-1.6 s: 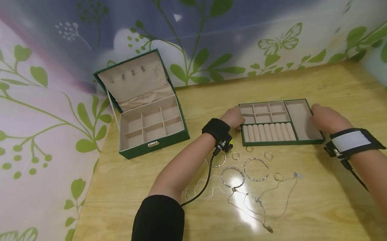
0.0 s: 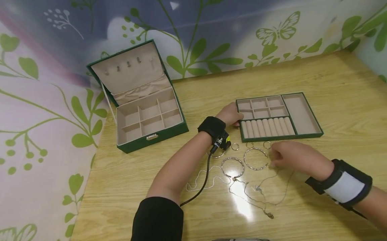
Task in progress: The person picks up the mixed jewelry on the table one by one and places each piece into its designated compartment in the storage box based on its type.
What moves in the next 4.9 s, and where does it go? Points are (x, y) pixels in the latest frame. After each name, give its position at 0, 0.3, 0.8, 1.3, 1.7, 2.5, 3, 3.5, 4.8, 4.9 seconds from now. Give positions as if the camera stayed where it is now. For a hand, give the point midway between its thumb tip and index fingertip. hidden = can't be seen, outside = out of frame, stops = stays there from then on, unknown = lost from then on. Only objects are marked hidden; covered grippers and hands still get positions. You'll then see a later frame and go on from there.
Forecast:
gold ring with a stone: (275, 166) (274, 166) (268, 151) (263, 136) (252, 124) (248, 126) stops
right hand: (269, 161) (269, 165) (270, 163) (260, 135) (249, 122) (245, 126) (244, 126) (243, 127) (260, 132) (262, 137)

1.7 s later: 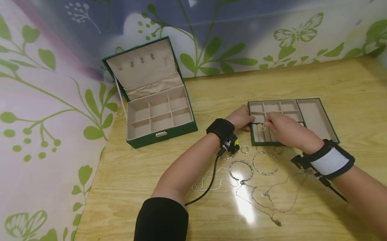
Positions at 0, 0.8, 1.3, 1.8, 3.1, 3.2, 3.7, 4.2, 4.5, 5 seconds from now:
right hand: (261, 125) (256, 129) (255, 129) (254, 130) (272, 136) (273, 142) (277, 149) stops

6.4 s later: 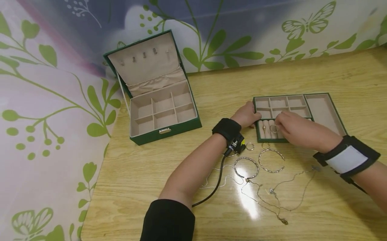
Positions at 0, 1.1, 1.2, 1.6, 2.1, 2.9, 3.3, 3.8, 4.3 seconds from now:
right hand: (274, 127) (268, 126) (267, 126) (267, 127) (265, 127) (268, 139) (265, 146) stops

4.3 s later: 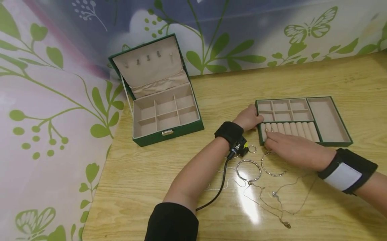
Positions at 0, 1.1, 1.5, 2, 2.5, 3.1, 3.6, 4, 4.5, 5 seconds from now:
small thin ring: (268, 149) (279, 126) (282, 123) (281, 125) (280, 129) (279, 130) (279, 130) (278, 130) hidden hidden
right hand: (266, 147) (279, 129) (283, 122) (281, 125) (278, 129) (278, 130) (276, 132) (275, 132) (269, 132) (252, 148)

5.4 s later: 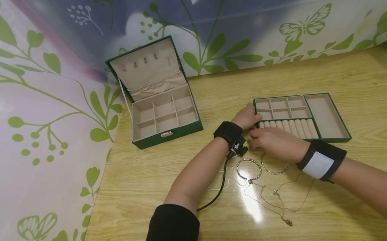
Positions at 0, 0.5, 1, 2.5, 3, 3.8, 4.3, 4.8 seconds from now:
small silver ring: (252, 148) (251, 147) (260, 141) (285, 127) (284, 128) (285, 127) (284, 129) hidden
left hand: (254, 116) (254, 116) (253, 116) (254, 116) (254, 116) (253, 117) (222, 101) (139, 105)
right hand: (252, 149) (253, 148) (259, 141) (283, 129) (283, 131) (285, 127) (260, 110) (210, 92)

